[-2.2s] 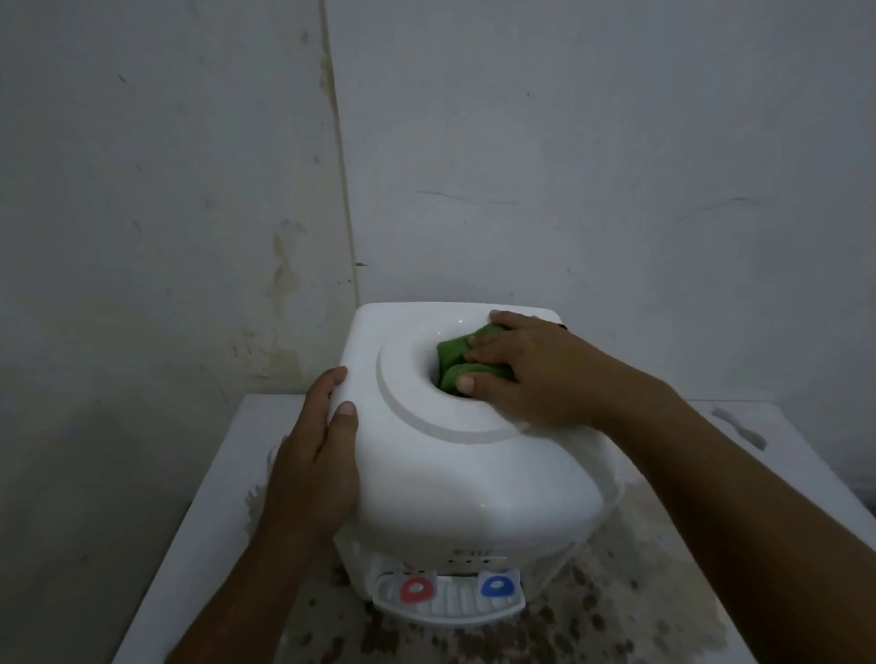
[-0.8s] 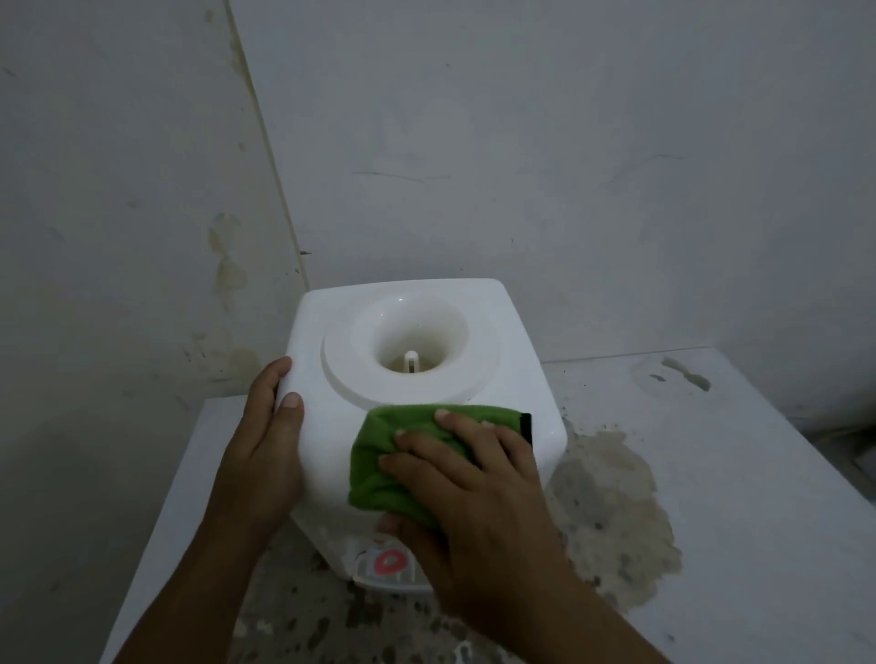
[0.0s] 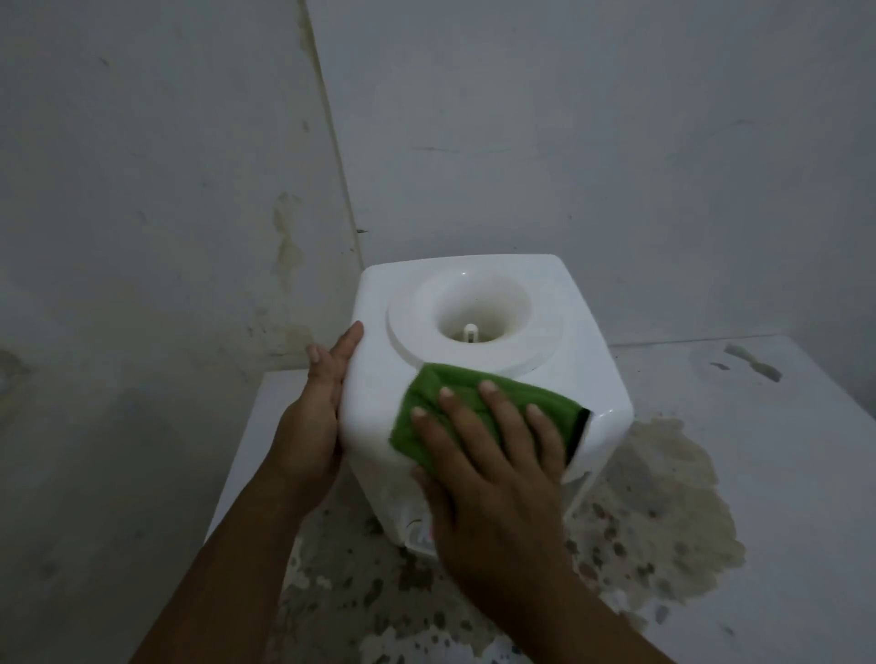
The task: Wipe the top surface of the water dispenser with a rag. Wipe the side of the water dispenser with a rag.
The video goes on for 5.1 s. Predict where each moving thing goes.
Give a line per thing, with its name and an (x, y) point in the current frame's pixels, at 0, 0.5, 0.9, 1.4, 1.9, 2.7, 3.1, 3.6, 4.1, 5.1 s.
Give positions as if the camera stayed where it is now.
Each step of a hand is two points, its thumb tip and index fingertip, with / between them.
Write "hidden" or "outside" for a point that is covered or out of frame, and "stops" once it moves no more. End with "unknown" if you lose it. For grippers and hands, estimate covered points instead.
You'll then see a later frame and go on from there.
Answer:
green rag: (482, 416) (570, 396) (626, 383) (582, 350) (568, 388) (566, 282) (610, 418) (625, 377) (594, 489) (623, 412)
white water dispenser: (479, 394) (476, 404) (486, 404) (482, 397) (482, 395) (489, 392) (486, 392) (492, 396) (504, 395) (489, 393)
left hand: (320, 341)/(371, 322) (373, 355)/(367, 314) (448, 363)/(450, 333) (455, 358)/(463, 340) (459, 359)/(463, 340) (462, 352)/(462, 338) (460, 359)/(462, 341) (468, 359)/(463, 338) (493, 371)/(472, 343) (451, 394)/(426, 345)
right hand: (423, 462)/(424, 415) (550, 426)/(563, 377) (629, 362)/(630, 327) (578, 352)/(559, 337) (569, 416)/(551, 380) (566, 281)/(566, 257) (592, 449)/(596, 401) (639, 333)/(611, 326) (611, 452)/(582, 446) (643, 399)/(622, 360)

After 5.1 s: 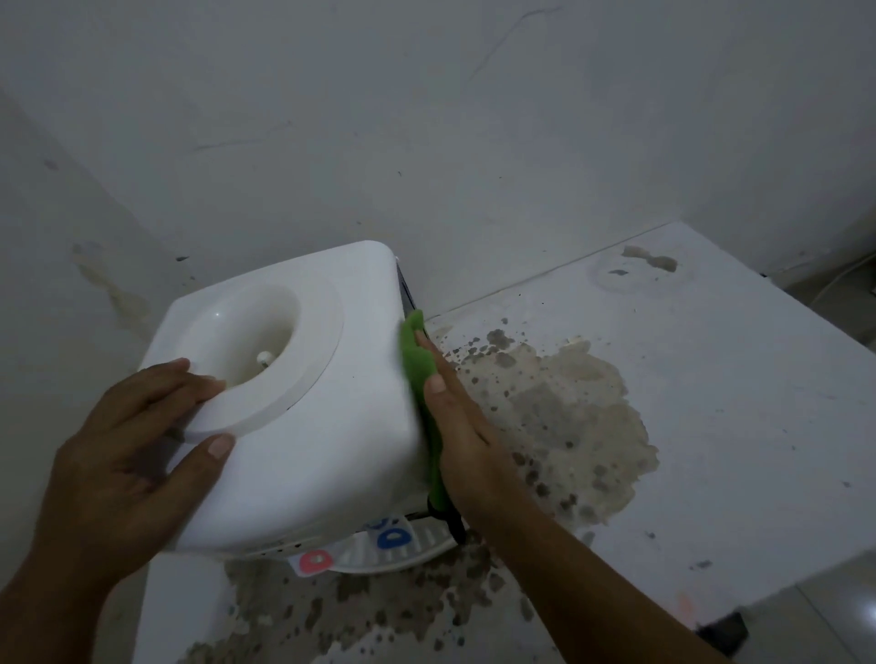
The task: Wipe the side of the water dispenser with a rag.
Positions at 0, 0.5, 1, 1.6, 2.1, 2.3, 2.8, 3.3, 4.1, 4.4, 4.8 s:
green rag: (423, 390) (502, 496) (469, 439) (423, 280) (420, 278) (415, 261) (431, 306) (445, 384) (452, 384) (451, 365) (482, 506)
white water dispenser: (294, 411) (317, 406) (328, 393) (321, 388) (319, 387) (318, 389) (318, 383) (318, 382) (324, 387) stops
left hand: (219, 437)/(209, 382) (238, 408)/(226, 378) (362, 373)/(306, 330) (350, 364)/(307, 336) (353, 363)/(309, 331) (354, 369)/(309, 335) (353, 366)/(308, 335) (357, 370)/(305, 337) stops
right hand: (431, 373)/(419, 332) (527, 453)/(513, 459) (469, 445)/(469, 420) (424, 281)/(423, 264) (419, 284)/(422, 259) (417, 266)/(421, 245) (435, 314)/(432, 292) (453, 403)/(445, 373) (461, 397)/(458, 379) (457, 369)/(455, 359) (487, 494)/(488, 467)

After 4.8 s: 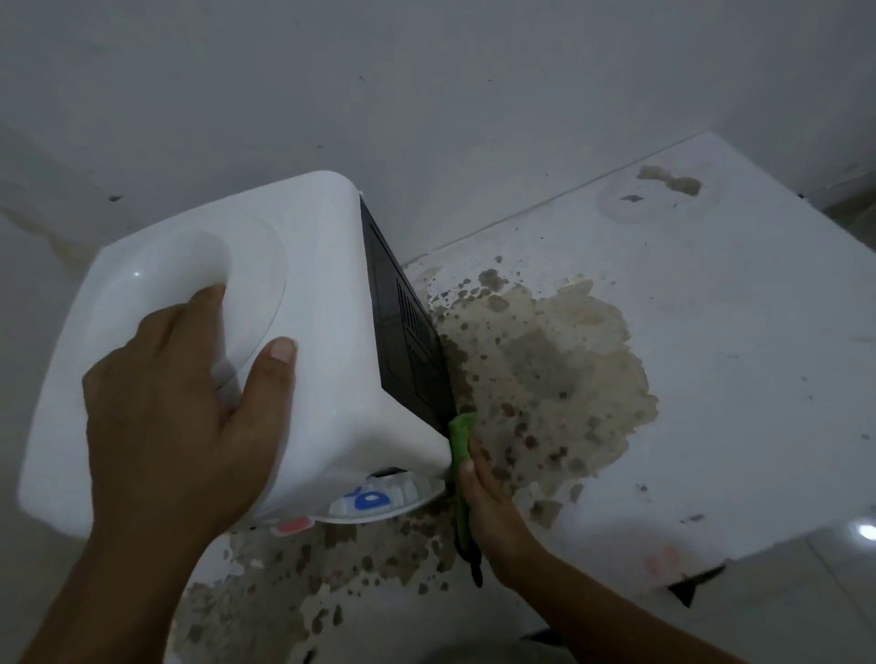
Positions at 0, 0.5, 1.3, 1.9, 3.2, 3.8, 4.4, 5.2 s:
green rag: (461, 465) (392, 355) (395, 436) (398, 394) (424, 476) (427, 455) (436, 386) (316, 458)
white water dispenser: (246, 356) (237, 369) (235, 370) (220, 384) (208, 415) (191, 409) (210, 384) (188, 408)
left hand: (280, 345)/(230, 299) (274, 345)/(220, 299) (264, 340)/(217, 297) (263, 348)/(210, 301) (242, 370)/(200, 279) (224, 501)/(175, 350) (254, 447)/(183, 325) (201, 422)/(181, 316)
right hand: (467, 454)/(470, 425) (404, 398)/(406, 332) (396, 484)/(399, 412) (402, 434)/(416, 369) (414, 483)/(452, 437) (423, 463)/(459, 414) (416, 410)/(452, 365) (256, 498)/(341, 437)

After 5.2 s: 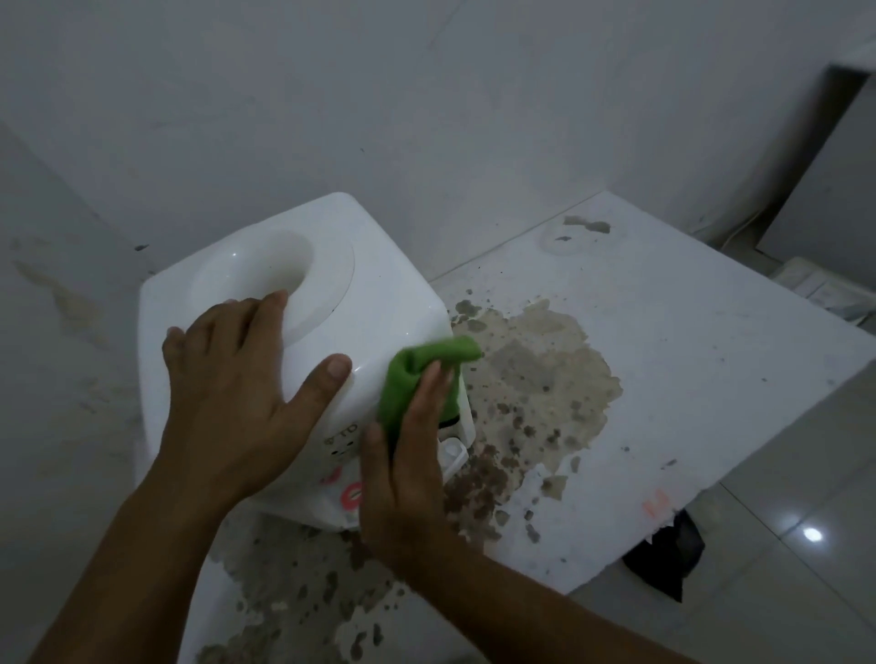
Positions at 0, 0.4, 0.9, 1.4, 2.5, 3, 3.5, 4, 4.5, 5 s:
green rag: (416, 381) (458, 342) (413, 379) (368, 429) (359, 252) (352, 319) (344, 387) (367, 463) (353, 569) (269, 553)
white water dispenser: (301, 363) (298, 369) (299, 372) (297, 375) hidden hidden (284, 375) stops
left hand: (334, 354)/(279, 301) (317, 350)/(280, 304) (288, 337)/(274, 301) (258, 331)/(272, 293) unknown
right hand: (370, 423)/(435, 361) (418, 353)/(476, 312) (371, 414)/(432, 351) (317, 498)/(370, 418) (337, 270)/(354, 254) unknown

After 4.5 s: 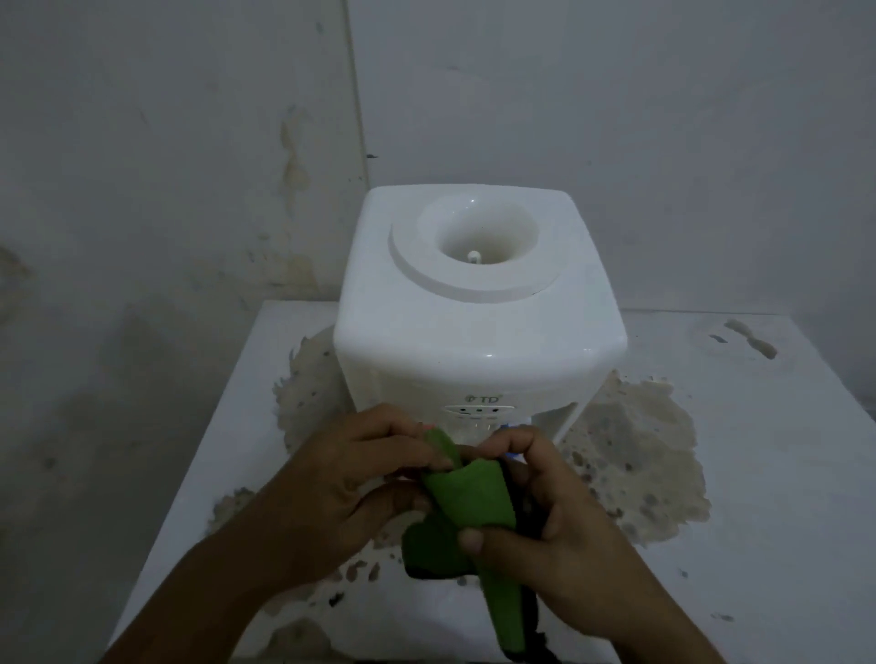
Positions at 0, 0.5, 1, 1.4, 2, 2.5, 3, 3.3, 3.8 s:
green rag: (469, 518) (410, 461) (415, 504) (392, 475) (403, 501) (393, 529) (359, 378) (458, 414) (440, 414)
white water dispenser: (478, 320) (478, 320) (478, 320) (478, 320) (478, 320) (478, 320) (483, 338) (484, 331) (486, 329)
left hand: (435, 479)/(455, 453) (401, 423)/(410, 427) (353, 443)/(368, 456) (390, 506)/(390, 414) (363, 471)/(380, 414) (359, 477)/(422, 481) (395, 379)/(323, 344) (530, 423)/(441, 406) (525, 434)/(427, 403)
right hand: (461, 537)/(479, 476) (418, 533)/(443, 426) (483, 486)/(454, 479) (405, 525)/(417, 433) (435, 515)/(433, 478) (405, 510)/(397, 472) (476, 256)/(469, 225) (466, 262)/(450, 248) (470, 256)/(446, 250)

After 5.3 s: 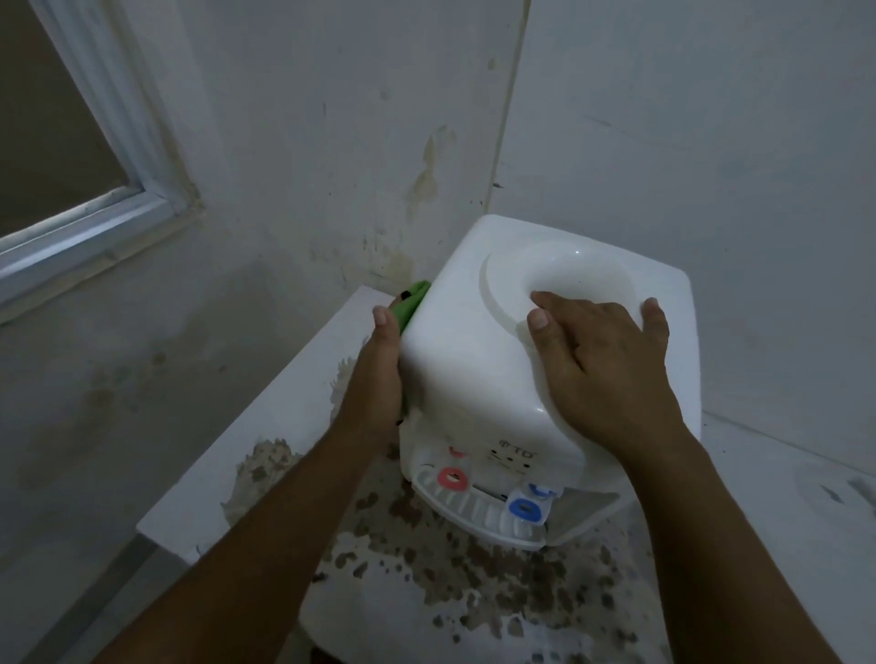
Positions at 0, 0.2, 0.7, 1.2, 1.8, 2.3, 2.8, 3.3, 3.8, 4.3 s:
green rag: (408, 305) (404, 333) (418, 292) (409, 289) (398, 377) (428, 304) (432, 284) (405, 353) (418, 315) (413, 382)
white water dispenser: (547, 381) (551, 384) (527, 368) (521, 360) stops
left hand: (383, 295)/(421, 287) (419, 361)/(414, 313) (396, 282)/(427, 272) (405, 299)/(425, 275) (391, 331)/(421, 316) (422, 267)/(442, 292) (427, 264)/(432, 234) (395, 342)/(417, 308) (415, 294)/(427, 276) (396, 355)/(422, 357)
right hand: (546, 311)/(535, 294) (554, 310)/(535, 302) (505, 334)/(532, 309) (501, 336)/(535, 316) (500, 333)/(536, 314) (502, 335)/(534, 318) (502, 337)/(532, 317) (504, 338)/(539, 319) stops

